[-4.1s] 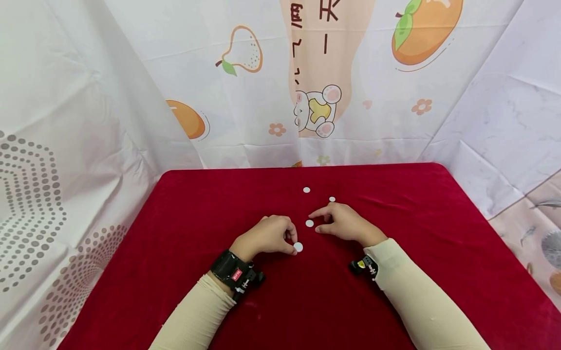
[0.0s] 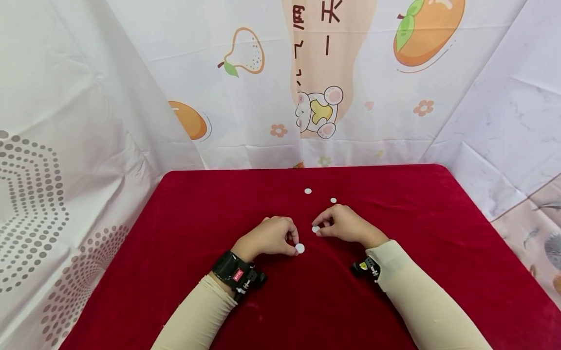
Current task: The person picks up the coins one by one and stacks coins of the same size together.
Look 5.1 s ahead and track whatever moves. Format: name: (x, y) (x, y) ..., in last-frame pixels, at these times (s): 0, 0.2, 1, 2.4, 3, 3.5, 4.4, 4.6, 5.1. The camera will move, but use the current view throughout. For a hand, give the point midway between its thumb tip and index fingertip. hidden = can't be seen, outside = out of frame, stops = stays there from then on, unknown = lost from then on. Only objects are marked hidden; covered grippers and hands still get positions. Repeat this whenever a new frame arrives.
large white coin: (300, 248) (300, 248) (300, 248) (290, 240) stops
medium white coin: (316, 228) (316, 229) (316, 228) (318, 233) (317, 238) stops
left hand: (295, 252) (295, 252) (297, 252) (286, 244) stops
right hand: (313, 232) (313, 233) (313, 233) (315, 237) (315, 242) stops

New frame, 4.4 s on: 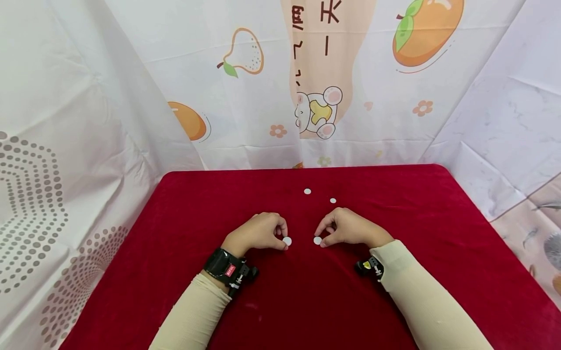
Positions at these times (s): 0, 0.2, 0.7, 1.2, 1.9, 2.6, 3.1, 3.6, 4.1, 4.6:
left hand: (283, 246) (283, 245) (283, 245) (283, 246) (283, 246) (283, 245) (283, 245) (286, 242) (292, 227) (297, 211)

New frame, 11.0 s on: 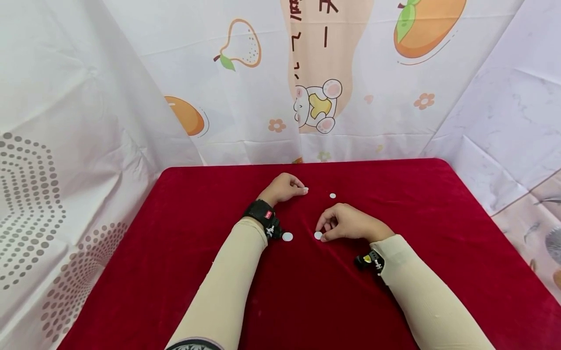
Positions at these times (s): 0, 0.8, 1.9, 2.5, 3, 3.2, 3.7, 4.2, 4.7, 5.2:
medium white coin: (306, 189) (298, 186) (293, 199) (298, 209) (303, 221) (305, 224) (308, 228) (309, 228) (312, 232) (313, 233)
left hand: (303, 191) (296, 188) (291, 201) (295, 213) (301, 225) (303, 229) (306, 233) (308, 233) (311, 238) (312, 239)

